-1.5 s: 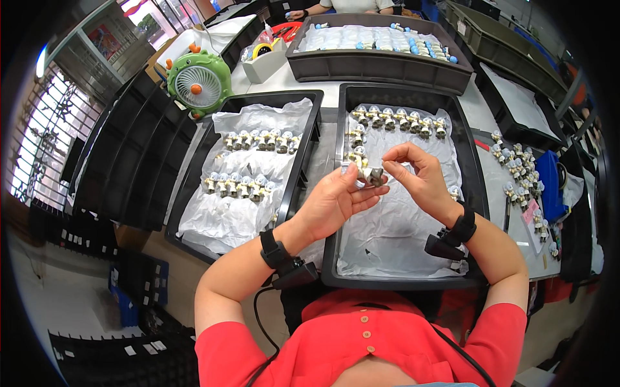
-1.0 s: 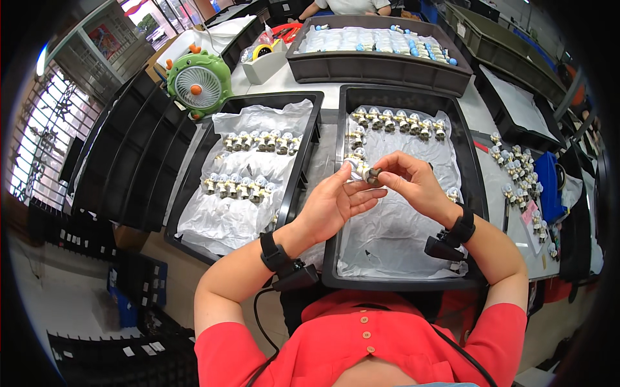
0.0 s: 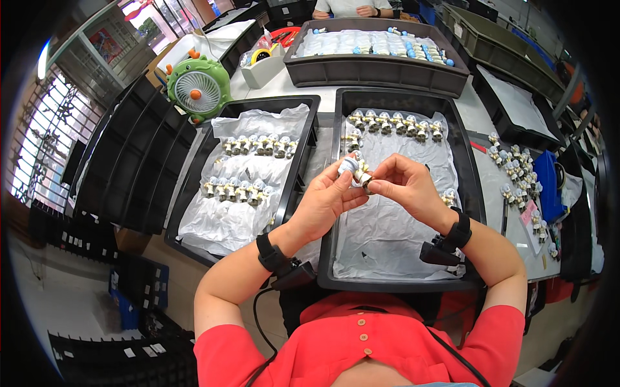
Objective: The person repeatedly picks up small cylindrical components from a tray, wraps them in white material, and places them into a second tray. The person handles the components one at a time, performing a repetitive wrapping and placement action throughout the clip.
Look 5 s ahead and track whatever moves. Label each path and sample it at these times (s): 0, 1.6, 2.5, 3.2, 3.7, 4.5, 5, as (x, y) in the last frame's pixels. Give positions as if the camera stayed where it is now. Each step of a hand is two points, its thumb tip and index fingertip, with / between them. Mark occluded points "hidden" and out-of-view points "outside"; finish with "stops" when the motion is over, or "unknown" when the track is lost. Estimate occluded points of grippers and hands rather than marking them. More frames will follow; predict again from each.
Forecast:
small white figurine with pale blue hair: (356, 172) (263, 166) (286, 177) (278, 195) stops
left hand: (347, 171)/(357, 156) (279, 172)/(269, 155) (293, 188)/(284, 174) (242, 245)/(239, 242) (228, 217)/(224, 211) (381, 231)/(389, 218) (376, 182)/(381, 155)
right hand: (374, 185)/(376, 179) (386, 170)/(375, 169) (379, 184)/(371, 180) (380, 196)/(371, 190) (383, 212)/(376, 198) (451, 234)/(448, 216) (393, 177)/(389, 159)

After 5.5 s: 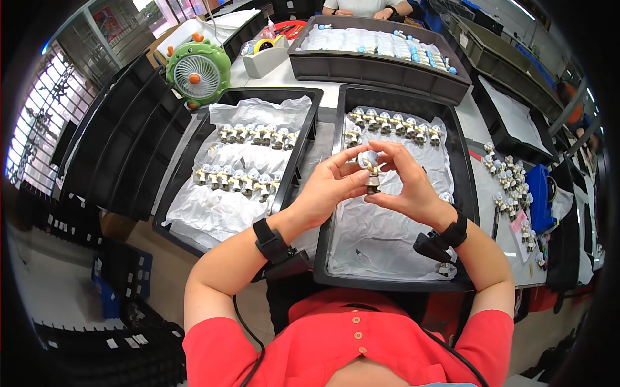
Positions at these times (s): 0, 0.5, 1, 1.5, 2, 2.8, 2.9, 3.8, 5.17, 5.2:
small white figurine with pale blue hair: (370, 170) (371, 164) (365, 171) (362, 170) (305, 213) (249, 255) (250, 257) hidden hidden hidden
small white figurine with pale blue hair: (421, 134) (421, 134) (421, 134) (421, 134) (421, 134) (421, 134) (421, 134) (433, 134) (369, 144) (366, 148)
left hand: (367, 172)/(369, 149) (362, 165)/(362, 144) (339, 146)/(376, 156) (349, 147)/(372, 147) (248, 181)/(250, 181) (263, 237)/(263, 229) (268, 240)/(269, 229) (362, 167)/(372, 163) (361, 166)/(350, 136) (362, 166)/(350, 138)
right hand: (372, 199)/(372, 145) (371, 192)/(379, 136) (368, 194)/(368, 155) (368, 197)/(368, 152) (370, 198)/(362, 180) (376, 199)/(367, 186) (376, 198)/(367, 185) (427, 147)/(430, 135) (368, 172)/(373, 109) (366, 176)/(370, 114)

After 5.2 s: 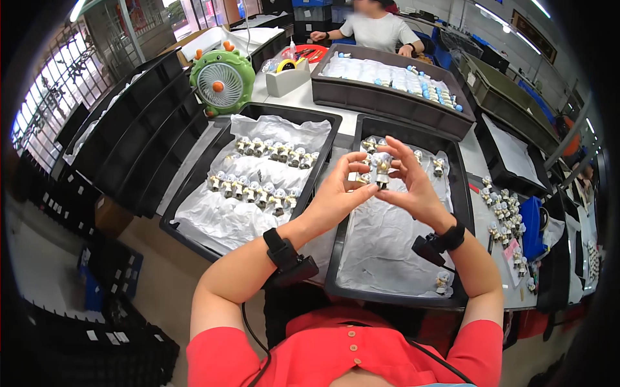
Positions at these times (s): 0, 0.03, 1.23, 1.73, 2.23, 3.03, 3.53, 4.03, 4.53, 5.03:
small white figurine with pale blue hair: (383, 169) (380, 173) (354, 189) (360, 183) (356, 176) (257, 250) (253, 250) (247, 252) hidden hidden
small white figurine with pale blue hair: (443, 226) (443, 226) (443, 226) (443, 226) hidden hidden hidden (444, 231) (393, 207) (383, 181)
left hand: (375, 189)/(366, 161) (375, 188)/(366, 163) (336, 161)/(365, 166) (343, 158)/(365, 155) (361, 177)/(365, 155) (256, 256)/(253, 238) (254, 255)/(252, 239) (251, 254)/(248, 237) (345, 217)/(348, 184) (385, 194)/(374, 161)
right hand: (379, 195)/(388, 139) (377, 199)/(386, 143) (367, 212)/(369, 190) (370, 206)/(374, 192) (377, 205)/(377, 187) (384, 193)/(382, 186) (400, 176)/(398, 168) (442, 233)/(440, 212) (395, 210)/(384, 170) (375, 200)/(377, 158)

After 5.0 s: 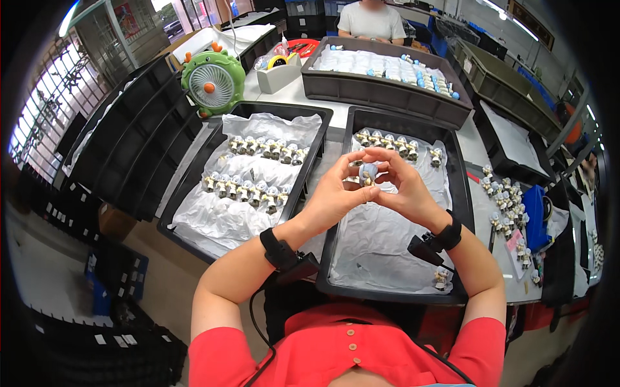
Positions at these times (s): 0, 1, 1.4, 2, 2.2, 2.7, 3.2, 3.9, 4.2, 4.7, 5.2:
small white figurine with pale blue hair: (368, 176) (362, 172) (363, 175) (358, 173) (361, 174) (361, 174) (365, 182) (370, 185) (375, 193) (372, 192) (368, 183)
thin black hand tool: (491, 239) (491, 239) (491, 239) (491, 239) (491, 239) (491, 239) (491, 239) (491, 239) (491, 239) (484, 255) (519, 203)
left hand: (377, 189)/(366, 154) (358, 174)/(361, 150) (360, 180)/(363, 150) (354, 168)/(360, 152) (351, 168)/(360, 153) (350, 167)/(363, 153) (355, 173)/(366, 165) (360, 175)/(375, 170) (360, 180)/(373, 174) (360, 181)/(374, 174) (357, 172)/(373, 166)
right hand: (368, 195)/(368, 151) (376, 185)/(368, 184) (369, 195)/(376, 182) (368, 194)/(368, 179) (367, 198)/(372, 183) (368, 198)/(378, 177) (381, 178)/(377, 175) (420, 145)/(408, 153) (496, 193)/(499, 193) (490, 243)/(491, 233) (511, 209)/(510, 201)

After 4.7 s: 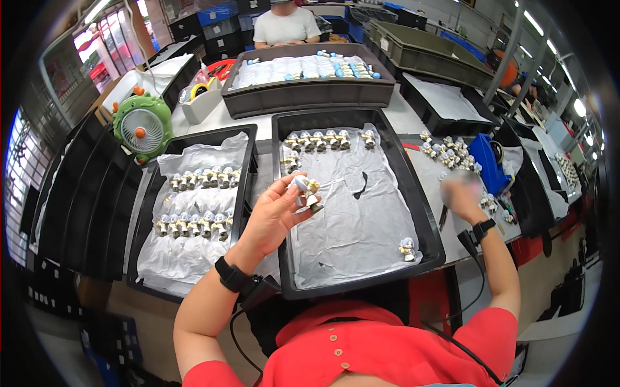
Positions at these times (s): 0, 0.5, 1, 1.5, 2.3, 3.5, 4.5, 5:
small white figurine with pale blue hair: (307, 193) (301, 185) (288, 180) (294, 187) (294, 188) (296, 188) (203, 279) (203, 280)
thin black hand tool: (444, 215) (459, 155) (316, 174) (316, 186) (318, 187) (322, 187) (445, 186) (442, 202)
left hand: (292, 185)/(305, 174) (287, 178)/(301, 167) (277, 174)/(288, 163) (280, 179)/(293, 170) (282, 179)/(294, 168) (281, 179)/(294, 168) (204, 279)/(194, 255) (204, 282)/(195, 268)
right hand: (448, 201)/(446, 191) (457, 164)/(454, 157) (327, 178)/(313, 159) (329, 198)/(307, 172) (329, 197)/(307, 173) (327, 197)/(307, 175) (452, 190)/(446, 175) (442, 170)/(436, 154)

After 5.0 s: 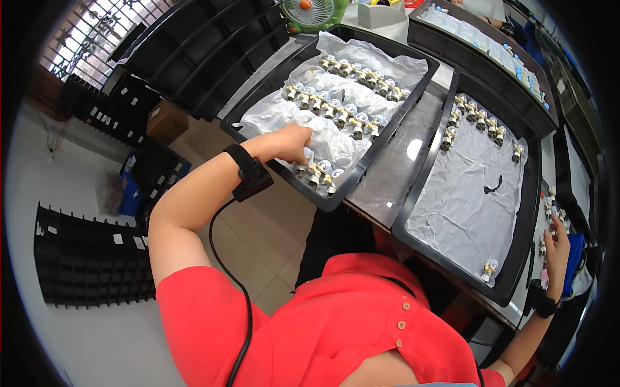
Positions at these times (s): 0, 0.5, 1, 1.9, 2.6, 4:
small white figurine with pale blue hair: (489, 271) (489, 271) (488, 267) (474, 156) (471, 155) (476, 149)
left hand: (304, 165)/(303, 148) (303, 162)/(306, 146) (369, 146)/(371, 135) (469, 168)/(471, 137) (468, 142)/(462, 135) (465, 137)/(474, 137)
right hand: (547, 233)/(552, 216) (497, 234)/(496, 205) (486, 272)/(489, 252) (472, 172)/(477, 141) (455, 183)/(468, 139) (462, 178)/(478, 133)

